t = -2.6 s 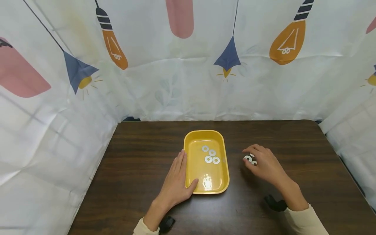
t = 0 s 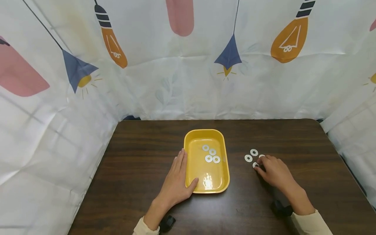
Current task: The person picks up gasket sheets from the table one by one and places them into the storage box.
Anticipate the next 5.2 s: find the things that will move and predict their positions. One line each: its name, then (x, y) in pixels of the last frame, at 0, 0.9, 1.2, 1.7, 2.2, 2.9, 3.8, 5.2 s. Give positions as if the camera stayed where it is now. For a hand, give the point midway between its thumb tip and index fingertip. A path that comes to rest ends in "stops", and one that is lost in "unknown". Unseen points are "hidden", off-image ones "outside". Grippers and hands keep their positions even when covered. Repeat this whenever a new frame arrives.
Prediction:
white metal gasket washer: (256, 165) (256, 166) (257, 167) (257, 168) (255, 167) (252, 164) (245, 158) (224, 157)
right hand: (253, 169) (253, 170) (252, 170) (253, 170) (252, 169) (248, 167) (240, 161) (219, 160)

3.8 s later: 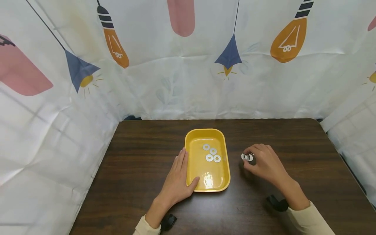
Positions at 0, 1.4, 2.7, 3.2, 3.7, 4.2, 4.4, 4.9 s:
white metal gasket washer: (245, 157) (225, 156) (214, 158) (212, 159) (212, 165) stops
right hand: (241, 160) (220, 159) (209, 161) (208, 161) (218, 153) (239, 151) (241, 156) (242, 158)

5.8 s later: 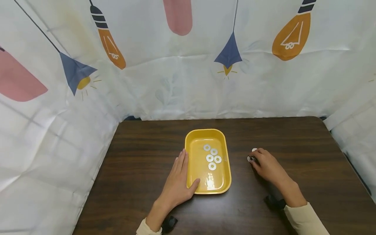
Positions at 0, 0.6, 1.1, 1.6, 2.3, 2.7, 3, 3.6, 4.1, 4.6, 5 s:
right hand: (246, 161) (247, 163) (248, 163) (248, 164) (250, 165) (250, 166) (251, 166) (250, 166) (249, 166) (246, 165) (245, 164)

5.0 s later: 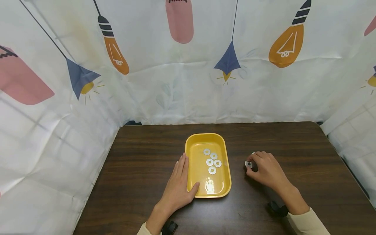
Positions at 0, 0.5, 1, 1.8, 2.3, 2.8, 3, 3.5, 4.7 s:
white metal gasket washer: (248, 164) (246, 164) (243, 164) (235, 162) (231, 162) (225, 161) (223, 160) (218, 156) (210, 154)
right hand: (245, 167) (242, 166) (239, 166) (230, 164) (226, 165) (219, 164) (218, 162) (212, 158) (204, 156)

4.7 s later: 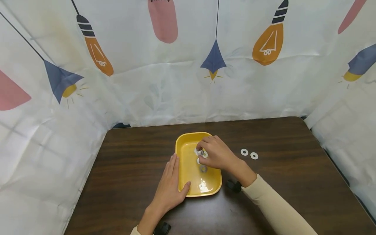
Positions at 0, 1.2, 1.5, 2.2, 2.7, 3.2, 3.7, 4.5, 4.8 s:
white metal gasket washer: (199, 153) (191, 152) stops
right hand: (193, 155) (194, 152) (205, 152) (225, 152) (234, 155) (242, 156) (247, 157) stops

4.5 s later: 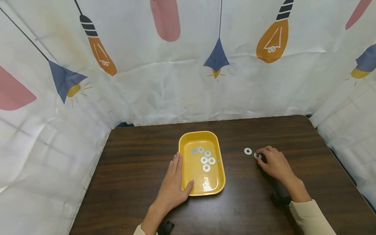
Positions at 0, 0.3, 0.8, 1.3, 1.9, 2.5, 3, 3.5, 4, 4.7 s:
white metal gasket washer: (258, 155) (258, 155) (257, 155) (256, 155) (257, 157) (256, 159) (251, 158) (244, 157) (238, 156) (228, 154)
right hand: (253, 157) (253, 157) (253, 159) (252, 158) (256, 162) (252, 160) (247, 160) (240, 159) (234, 158) (223, 156)

